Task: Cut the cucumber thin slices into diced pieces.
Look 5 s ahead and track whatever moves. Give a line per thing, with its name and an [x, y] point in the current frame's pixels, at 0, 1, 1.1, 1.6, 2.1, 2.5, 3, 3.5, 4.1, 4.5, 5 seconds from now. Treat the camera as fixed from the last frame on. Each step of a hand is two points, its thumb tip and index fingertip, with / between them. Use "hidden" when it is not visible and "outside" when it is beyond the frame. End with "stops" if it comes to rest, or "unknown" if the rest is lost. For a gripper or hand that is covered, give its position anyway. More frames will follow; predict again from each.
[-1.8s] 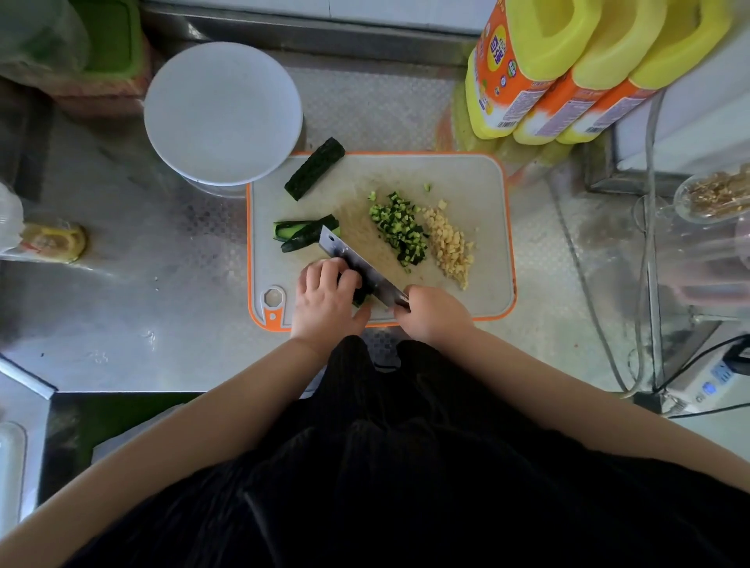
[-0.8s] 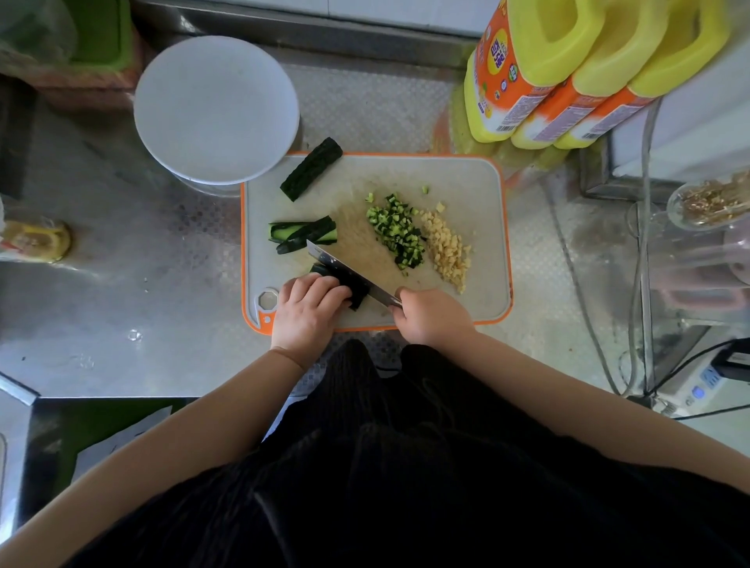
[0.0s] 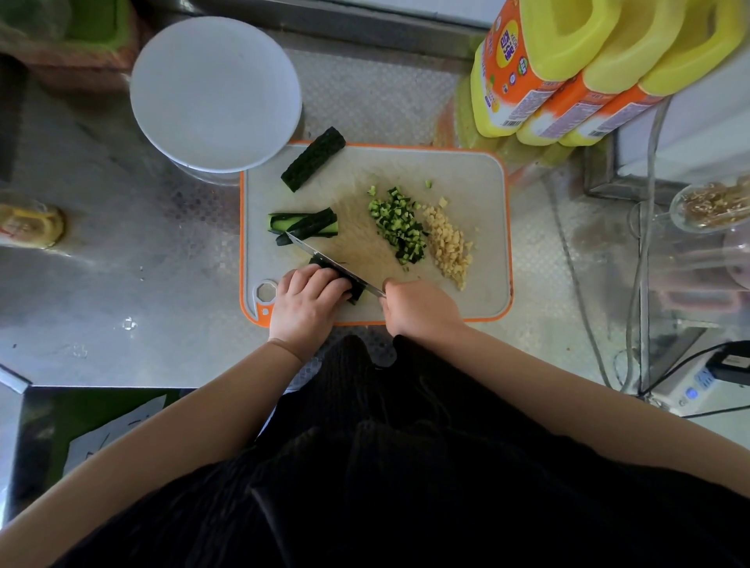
left hand: [344, 283]/[343, 280] [337, 285]/[340, 281] [337, 286]/[340, 281] [338, 286]/[341, 284] [336, 288]/[340, 284] [333, 289]/[339, 285] stops
right hand: [393, 302]/[396, 303] [377, 290]/[393, 300] [380, 290]/[396, 301] [399, 295]/[406, 308] [403, 296]/[406, 310] [383, 294]/[403, 306] [381, 293]/[398, 307] [391, 292]/[399, 301] [374, 292]/[392, 303] [375, 292]/[396, 302] [386, 294]/[389, 300]

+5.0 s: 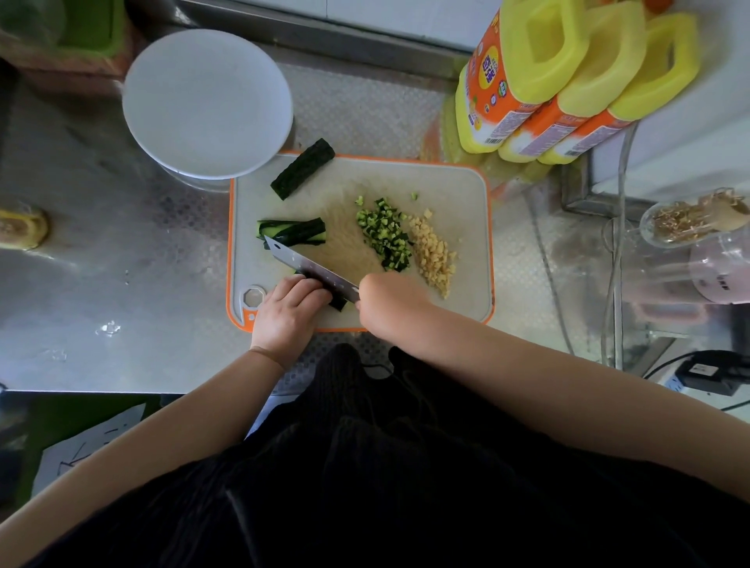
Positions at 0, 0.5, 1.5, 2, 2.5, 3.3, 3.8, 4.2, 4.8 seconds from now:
left hand: [316, 297]/[325, 291] [315, 296]/[323, 291] [316, 292]/[319, 290] [319, 290]/[320, 290] [318, 290]/[318, 291] [317, 290]/[317, 290] [314, 293]/[313, 292] stops
right hand: [372, 301]/[375, 307] [364, 304]/[373, 316] [366, 308]/[373, 317] [357, 304]/[374, 311] [355, 301]/[373, 313] [360, 309]/[370, 315] [350, 298]/[369, 312] [352, 307]/[367, 318] [363, 317]/[363, 327]

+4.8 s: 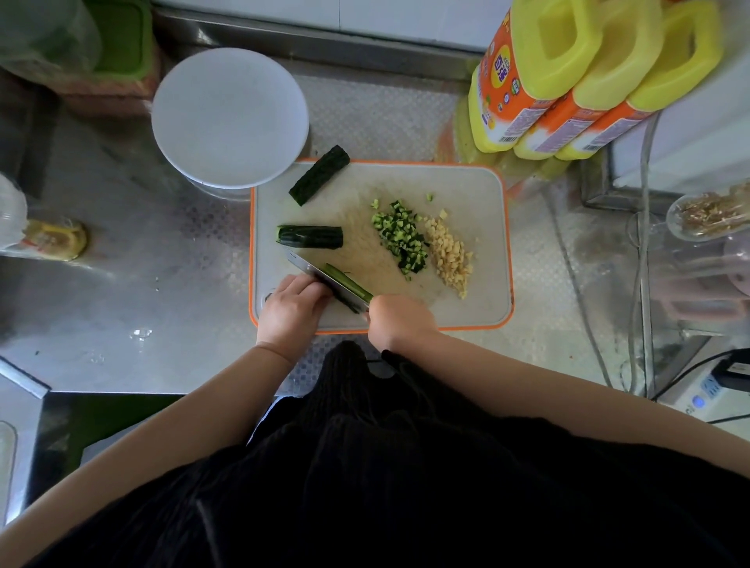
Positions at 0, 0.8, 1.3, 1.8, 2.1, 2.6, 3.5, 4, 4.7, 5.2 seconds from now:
steel kitchen cleaver: [329, 282] [350, 308] [355, 313] [355, 309] [408, 294] [400, 249] [410, 254] [399, 257] [394, 248] [389, 263]
bunch of cucumber slices: [340, 287] [352, 293] [357, 292] [358, 288] [354, 290] [360, 291] [370, 279] [371, 286] [375, 283] [367, 287]
left hand: [327, 292]/[325, 294] [327, 257]/[321, 262] [355, 286]/[337, 301] [365, 278]/[335, 300] [352, 208]/[354, 202] [356, 299]/[360, 269] [369, 287]/[357, 263] [371, 290]/[358, 271] [376, 291]/[367, 283] [369, 294]/[353, 276]
right hand: [381, 318]/[381, 328] [391, 327]/[388, 299] [383, 328]/[386, 304] [384, 319]/[385, 302] [404, 305]/[417, 301] [430, 294]/[441, 294] [438, 298]/[448, 295] [429, 300]/[434, 302] [414, 287]/[421, 296] [414, 305]/[425, 314]

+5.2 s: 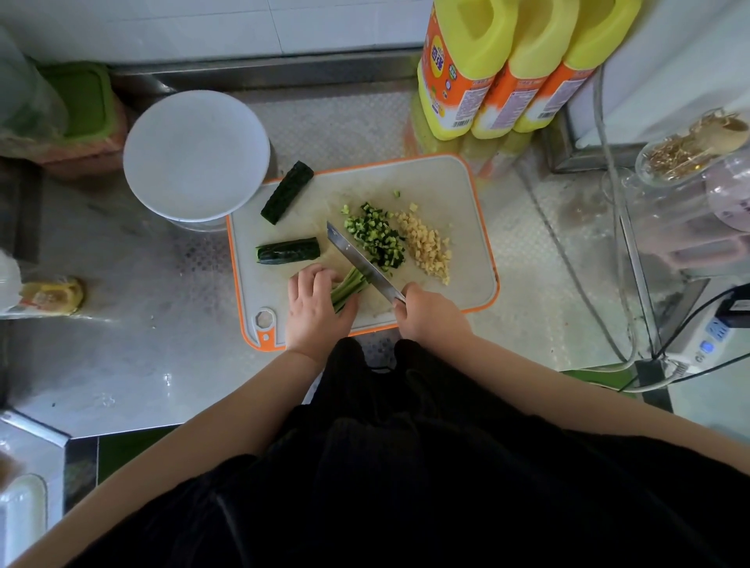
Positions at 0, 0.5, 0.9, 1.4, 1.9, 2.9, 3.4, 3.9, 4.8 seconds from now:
steel kitchen cleaver: [363, 262] [360, 266] [365, 264] [365, 273] [368, 285] [365, 291] [371, 274] [358, 292] [353, 295]
left hand: [352, 296]/[334, 282] [352, 296]/[343, 294] [352, 298]/[343, 296] [352, 293]/[345, 298] [349, 301]/[345, 299] stops
right hand: [395, 299]/[407, 306] [394, 303]/[402, 308] [400, 299]/[413, 308] [399, 303]/[413, 314] [407, 311]/[421, 318] [406, 312]/[416, 314] [402, 302]/[418, 314] [403, 318]/[407, 319] [392, 315]/[401, 314]

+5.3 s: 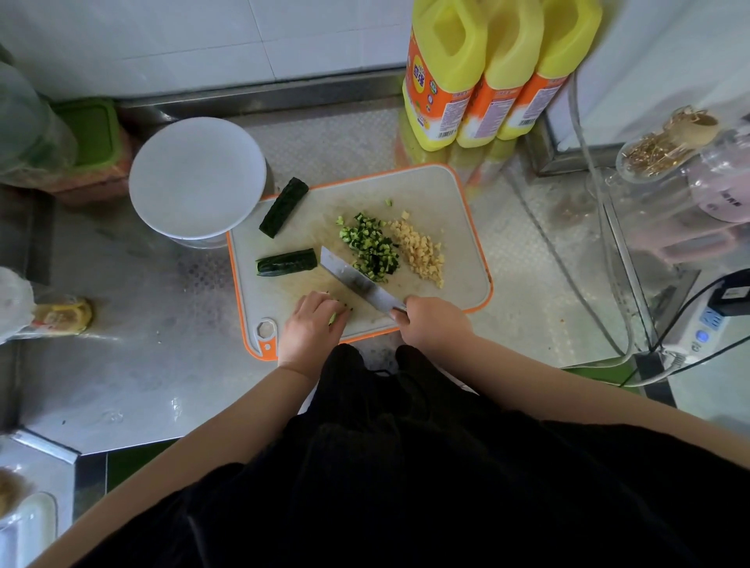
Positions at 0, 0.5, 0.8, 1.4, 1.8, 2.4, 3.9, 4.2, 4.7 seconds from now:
steel kitchen cleaver: [359, 282] [340, 298] [351, 286] [335, 298] [339, 291] [330, 299] [325, 289] [322, 295] [313, 302]
bunch of cucumber slices: [335, 302] [334, 308] [335, 302] [336, 313] [334, 311] [333, 315] [334, 316] [331, 322] [328, 324]
left hand: [344, 309]/[338, 311] [341, 310]/[335, 313] [340, 310]/[335, 314] [338, 319]/[333, 319] [338, 316]/[334, 318] [336, 315]/[332, 318] [331, 319]/[329, 322] [332, 325]/[326, 326] [330, 325]/[329, 326]
right hand: [393, 306]/[410, 317] [381, 318]/[390, 320] [386, 311]/[403, 320] [378, 317]/[388, 317] [376, 314]/[391, 319] [371, 319]/[382, 322] [363, 315]/[380, 322] [363, 317]/[379, 321] [359, 326]/[369, 329]

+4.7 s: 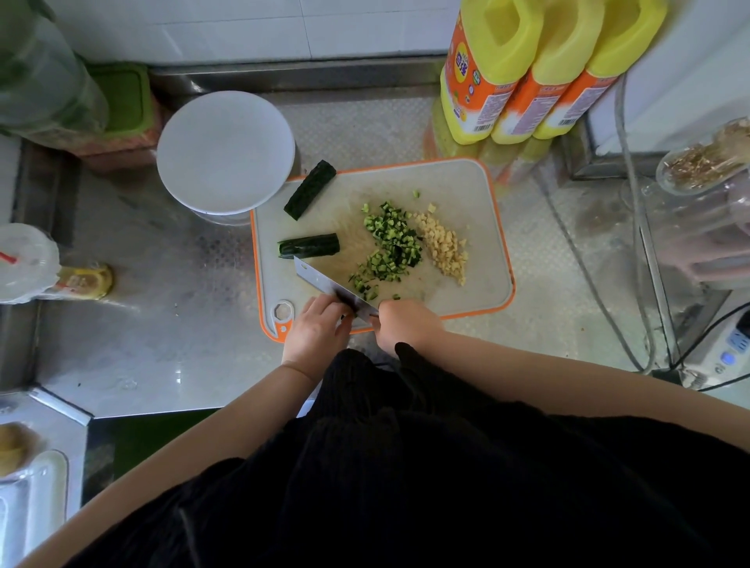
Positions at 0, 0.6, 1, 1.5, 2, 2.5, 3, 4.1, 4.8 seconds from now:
steel kitchen cleaver: [333, 288] [337, 288] [330, 293] [329, 286] [324, 298] [348, 262] [368, 254] [344, 315] [387, 246]
stack of cucumber slices: [308, 246] [308, 246] [308, 246] [308, 246] [308, 246] [308, 246] [308, 246] [310, 244] [310, 270]
left hand: [348, 313]/[347, 314] [338, 317]/[334, 319] [336, 319]/[339, 319] [330, 320]/[327, 321] [326, 328]/[331, 322] [345, 314]/[348, 303] [341, 300]/[343, 300] [306, 252]/[302, 232] [309, 283]/[303, 266]
right hand: [378, 316]/[387, 320] [378, 312]/[394, 314] [379, 319]/[385, 323] [372, 309]/[388, 315] [368, 319]/[382, 324] [379, 296]/[398, 310] [397, 289]/[419, 306] [394, 316]/[418, 322] [420, 271]/[441, 287]

